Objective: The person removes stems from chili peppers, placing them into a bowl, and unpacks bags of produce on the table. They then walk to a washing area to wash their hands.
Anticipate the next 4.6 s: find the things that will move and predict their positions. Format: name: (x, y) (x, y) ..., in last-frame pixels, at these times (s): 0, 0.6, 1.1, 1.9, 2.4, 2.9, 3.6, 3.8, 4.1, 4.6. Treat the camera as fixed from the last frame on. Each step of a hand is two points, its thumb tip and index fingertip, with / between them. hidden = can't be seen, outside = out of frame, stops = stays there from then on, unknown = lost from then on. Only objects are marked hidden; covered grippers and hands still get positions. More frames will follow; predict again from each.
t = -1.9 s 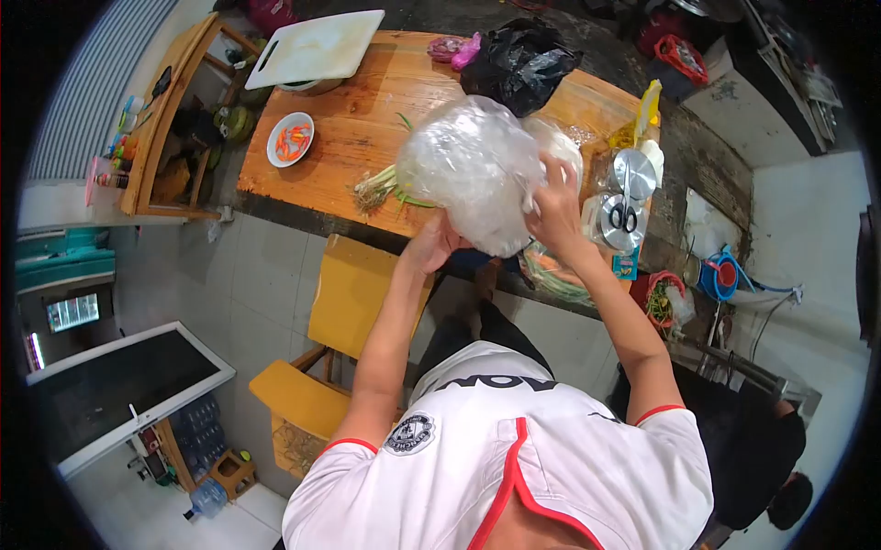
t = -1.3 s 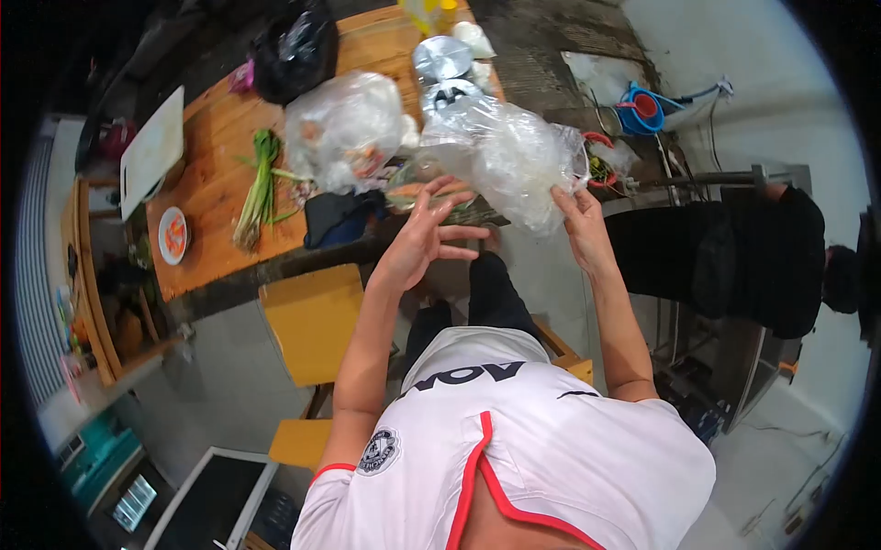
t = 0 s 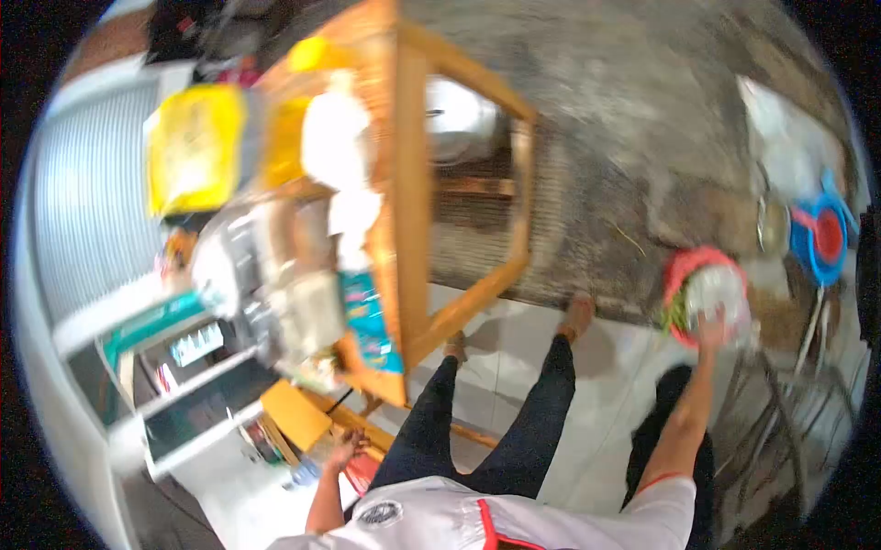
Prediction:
left hand: (358, 431)/(362, 431) (252, 374)/(247, 365) (191, 333)/(192, 317) outside/(323, 493) (221, 188)/(299, 113) unknown
right hand: (696, 315)/(717, 304) (652, 345)/(824, 265) (195, 449)/(224, 410) unknown

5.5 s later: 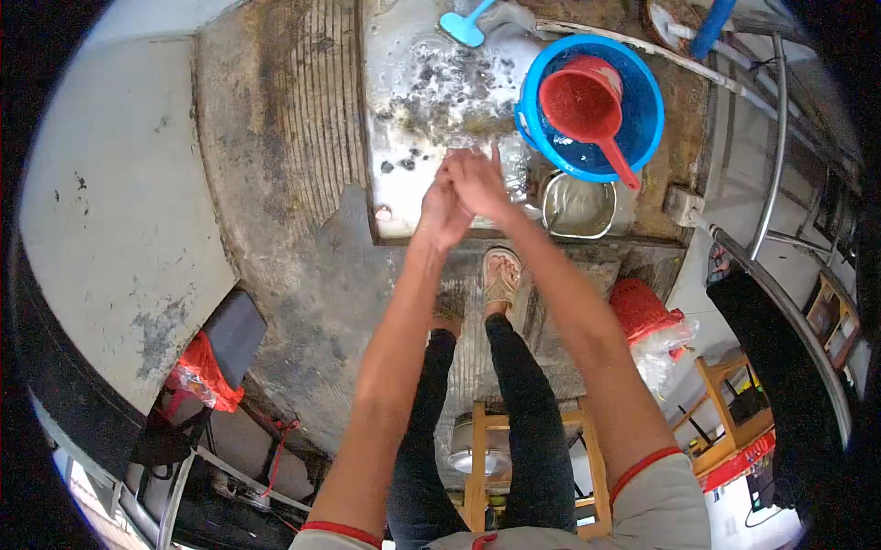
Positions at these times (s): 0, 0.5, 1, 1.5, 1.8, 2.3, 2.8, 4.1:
left hand: (446, 159)/(464, 153) (409, 166)/(427, 152) (326, 155)/(371, 138) (96, 415)/(85, 375) (168, 539)/(187, 532) outside (364, 535)/(362, 532) (400, 535)/(394, 532)
right hand: (447, 165)/(449, 156) (566, 115)/(558, 120) (323, 145)/(323, 161) (120, 454)/(117, 420) (112, 456)/(106, 444) (204, 522)/(211, 520) (256, 529)/(246, 514) outside

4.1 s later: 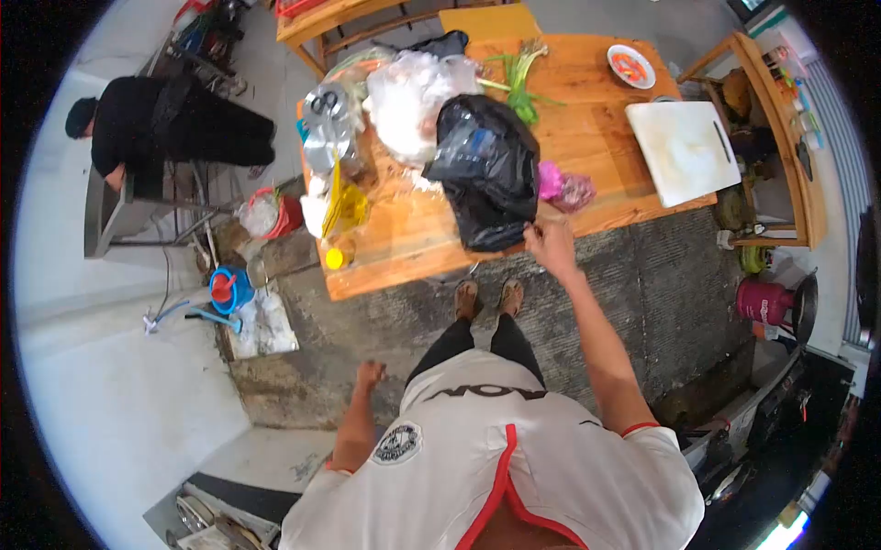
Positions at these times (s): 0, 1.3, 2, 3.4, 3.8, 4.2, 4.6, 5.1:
green and dark gray cleaning cloth: hidden hidden (827, 183) (804, 183) (812, 294) (730, 356) (620, 362) (457, 283)
left hand: (385, 367)/(380, 373) (444, 305)/(437, 307) (632, 249)/(625, 241) (783, 208)/(771, 209) (758, 320)/(756, 298) (720, 378)/(710, 362) (578, 430)/(563, 424) (361, 258)/(299, 257)
right hand: (526, 230)/(533, 232) (599, 378)/(599, 378) (734, 329)/(737, 326) (800, 162)/(790, 167) (786, 241)/(780, 255) (700, 322)/(685, 337) (569, 307)/(551, 328) (450, 261)/(461, 237)

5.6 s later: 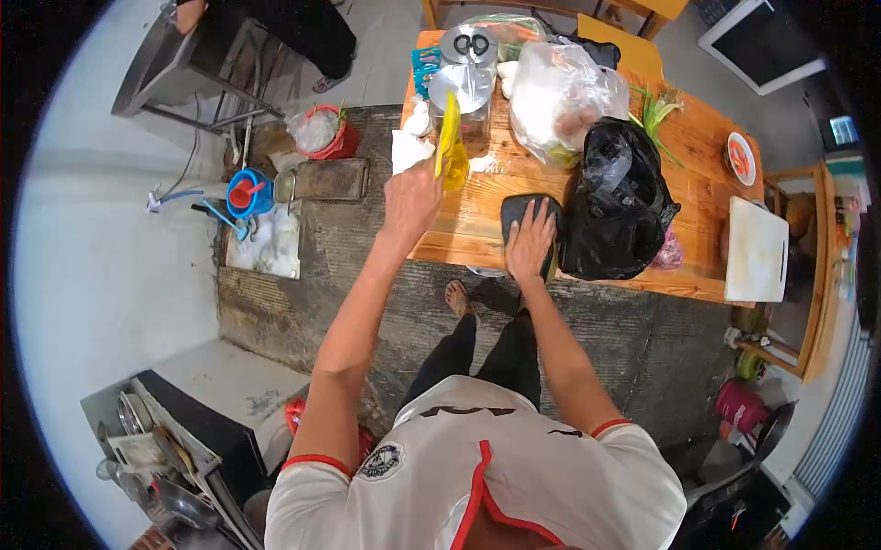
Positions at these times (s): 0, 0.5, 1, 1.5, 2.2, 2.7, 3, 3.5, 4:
green and dark gray cleaning cloth: (530, 230) (527, 181) (517, 180) (490, 218) (510, 183) (485, 219) (465, 240) (508, 166) (435, 241)
left hand: (445, 165)/(432, 176) (452, 214)/(413, 210) (443, 274)/(422, 261) (451, 194)/(422, 168) (429, 196)/(426, 159) (367, 178)/(360, 165) (373, 175)/(374, 170) (369, 267)/(360, 253) (395, 266)/(382, 242)
right hand: (517, 220)/(533, 202) (512, 155)/(526, 145) (486, 181)/(485, 163) (464, 246)/(452, 226) (478, 180)/(480, 161) (464, 244)/(456, 227) (451, 254)/(445, 245) (516, 166)/(520, 153) (428, 270)/(418, 251)

